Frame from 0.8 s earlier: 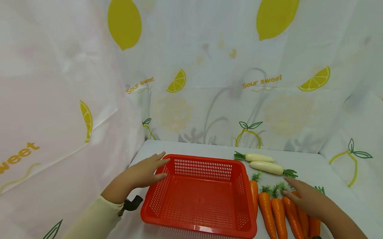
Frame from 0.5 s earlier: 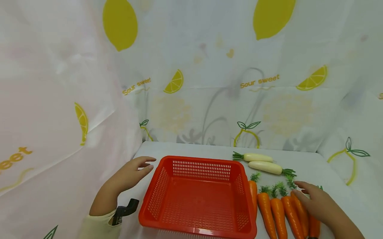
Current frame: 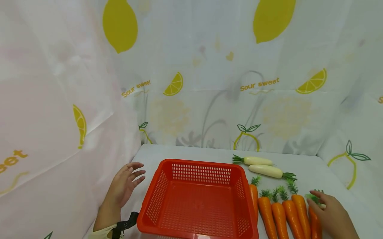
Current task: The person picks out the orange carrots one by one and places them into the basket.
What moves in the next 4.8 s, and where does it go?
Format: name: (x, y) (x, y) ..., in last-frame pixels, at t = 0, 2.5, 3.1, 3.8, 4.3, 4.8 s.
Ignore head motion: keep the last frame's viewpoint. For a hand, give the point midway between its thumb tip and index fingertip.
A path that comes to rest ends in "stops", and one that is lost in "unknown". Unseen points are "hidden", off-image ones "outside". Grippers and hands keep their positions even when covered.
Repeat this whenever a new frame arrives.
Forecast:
orange carrot: (315, 225) hidden hidden (295, 209) (277, 204) (265, 200)
left hand: (135, 166) (154, 179) stops

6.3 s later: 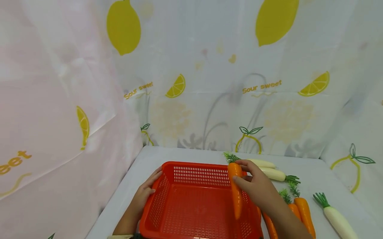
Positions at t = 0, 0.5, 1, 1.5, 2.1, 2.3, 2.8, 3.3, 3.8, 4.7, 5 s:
orange carrot: (236, 188) (221, 181) (206, 179) (195, 179) (187, 190) (184, 192) (179, 200) (177, 202) (172, 206) stops
right hand: (230, 169) (215, 165) (201, 165) (190, 166) (182, 176) (179, 179) (174, 188) (173, 190) (173, 191) (192, 175) (207, 173)

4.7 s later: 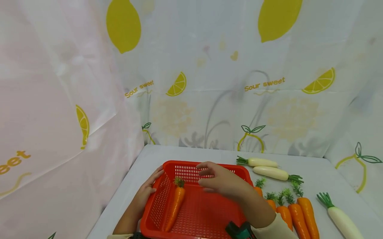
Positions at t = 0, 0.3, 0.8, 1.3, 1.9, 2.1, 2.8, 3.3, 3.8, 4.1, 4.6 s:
right hand: (193, 175) (208, 172) (231, 168) (253, 171) (266, 181) (269, 184) (281, 190) (292, 198) (296, 205) (297, 206) (301, 209)

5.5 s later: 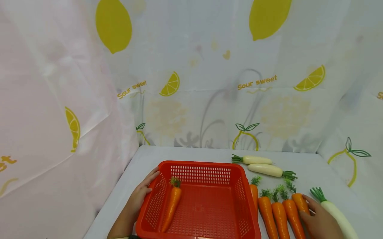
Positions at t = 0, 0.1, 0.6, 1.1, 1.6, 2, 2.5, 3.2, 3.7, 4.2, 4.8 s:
orange carrot: (303, 214) (303, 214) (305, 213) (305, 210) (304, 208) (299, 206) (295, 203) (284, 201) (276, 199) (266, 196) (254, 189)
right hand: (299, 207) (299, 207) (303, 204) (305, 201) (305, 199) (301, 195) (296, 191) (287, 187) (276, 182) (267, 178) (254, 173)

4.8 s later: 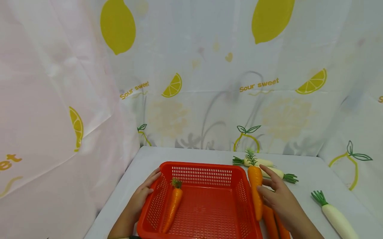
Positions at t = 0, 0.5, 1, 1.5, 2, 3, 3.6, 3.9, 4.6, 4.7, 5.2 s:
orange carrot: (257, 191) (245, 191) (237, 188) (225, 184) (217, 183) (196, 186) (187, 192) (187, 197) (188, 204) (188, 204) (182, 208)
right hand: (255, 175) (242, 174) (234, 172) (222, 168) (214, 166) (192, 172) (183, 179) (182, 184) (183, 192) stops

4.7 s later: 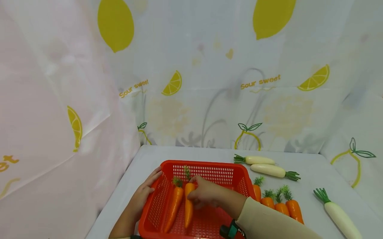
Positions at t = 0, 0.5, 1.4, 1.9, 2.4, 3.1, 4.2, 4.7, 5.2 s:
right hand: (185, 191) (184, 194) (184, 192) (186, 183) (192, 179) (211, 174) (240, 177) (252, 180) (260, 183)

